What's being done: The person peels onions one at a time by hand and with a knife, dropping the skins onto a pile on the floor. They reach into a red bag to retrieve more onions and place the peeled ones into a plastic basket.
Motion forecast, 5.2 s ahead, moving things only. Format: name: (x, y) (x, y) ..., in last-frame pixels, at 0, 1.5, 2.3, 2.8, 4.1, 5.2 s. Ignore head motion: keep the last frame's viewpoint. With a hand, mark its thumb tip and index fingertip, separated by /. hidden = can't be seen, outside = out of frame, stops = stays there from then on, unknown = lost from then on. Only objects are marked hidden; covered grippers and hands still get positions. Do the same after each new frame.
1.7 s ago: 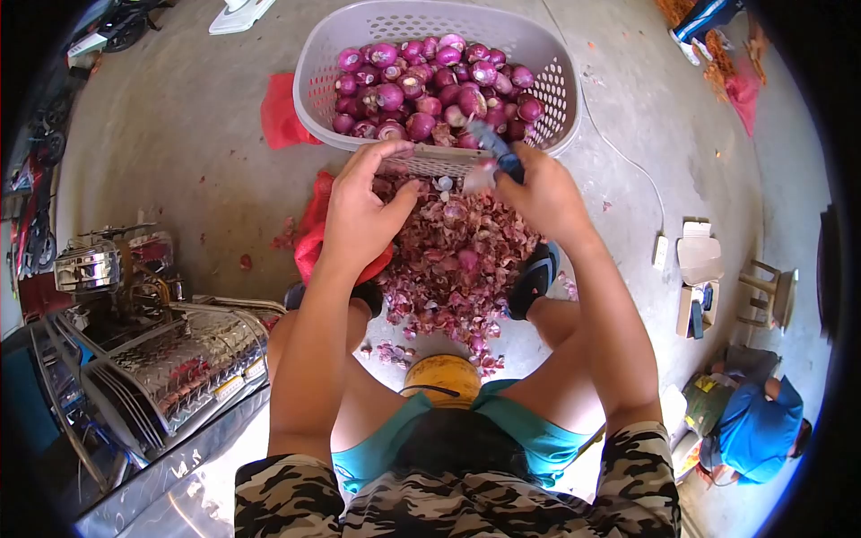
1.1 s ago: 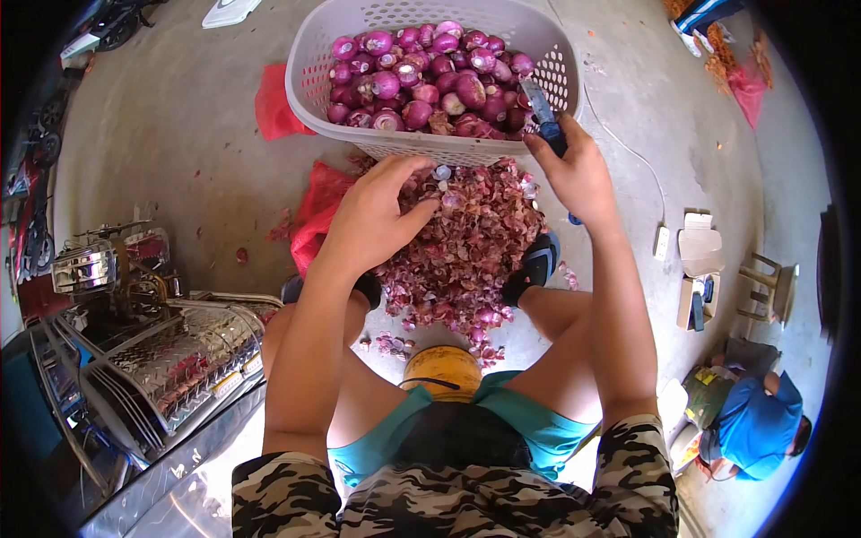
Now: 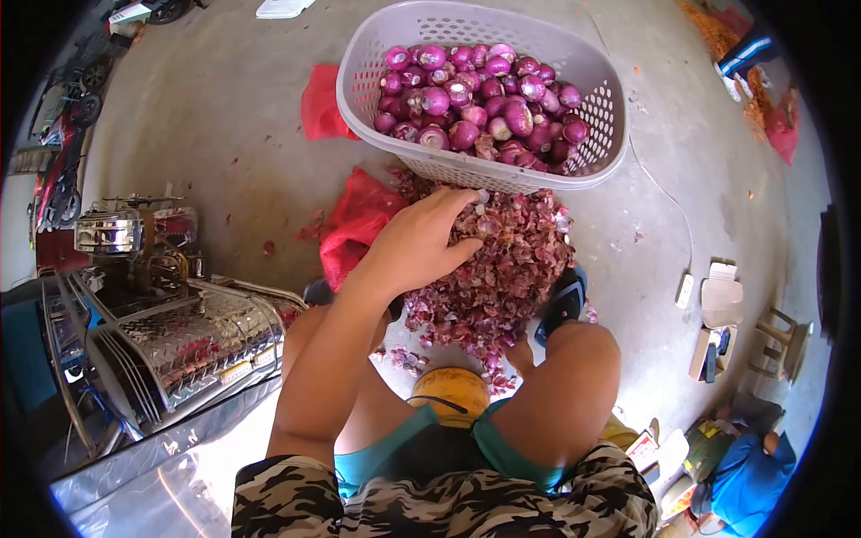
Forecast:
blue-handled knife: hidden (629, 215) (565, 180) (592, 238) (585, 234) (592, 233)
peeled red onion: hidden (605, 206) (487, 127) (494, 126) stops
left hand: (477, 244)/(477, 197) (512, 237)/(511, 195) (472, 127)/(476, 125) (407, 262)/(402, 248) (375, 218)/(367, 211) (315, 253)/(327, 251)
right hand: (569, 359)/(571, 366) (612, 233)/(618, 182) (541, 150)/(539, 143) (590, 246)/(575, 225) (584, 250)/(573, 229) (596, 255)/(589, 239)

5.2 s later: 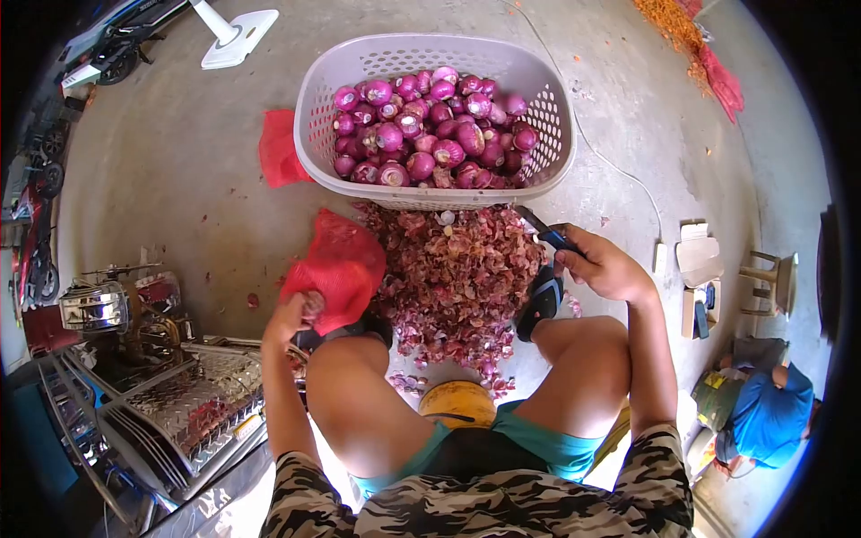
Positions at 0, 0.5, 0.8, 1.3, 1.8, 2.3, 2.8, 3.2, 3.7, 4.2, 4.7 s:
blue-handled knife: (554, 239) (520, 199) (491, 202) (507, 186) (489, 197) (484, 221) (479, 220) (469, 218) (465, 200) (496, 207) (456, 234)
large red onion: (309, 308) (450, 212) (442, 202) (426, 213) (425, 209) (445, 221) (443, 223) (438, 221) (439, 214) (430, 211) (429, 226)
red mesh bag: (336, 269) (356, 269) stops
left hand: (302, 302)/(312, 297) (416, 201)/(449, 159) (452, 201)/(445, 175) (405, 196)/(426, 176) (398, 182)/(426, 165) (426, 181)/(460, 184) (417, 183)/(454, 188) (411, 184)/(446, 185) (407, 178)/(435, 174) (400, 179)/(414, 173) (405, 197)/(405, 192)
right hand: (561, 259)/(552, 245) (499, 222)/(497, 187) (466, 214)/(467, 188) (484, 186)/(488, 180) (480, 211)/(488, 196) (456, 241)/(477, 209) (453, 240)/(470, 208) (449, 229)/(466, 216) (467, 212)/(465, 218) (497, 215)/(504, 211) (451, 254)/(464, 241)

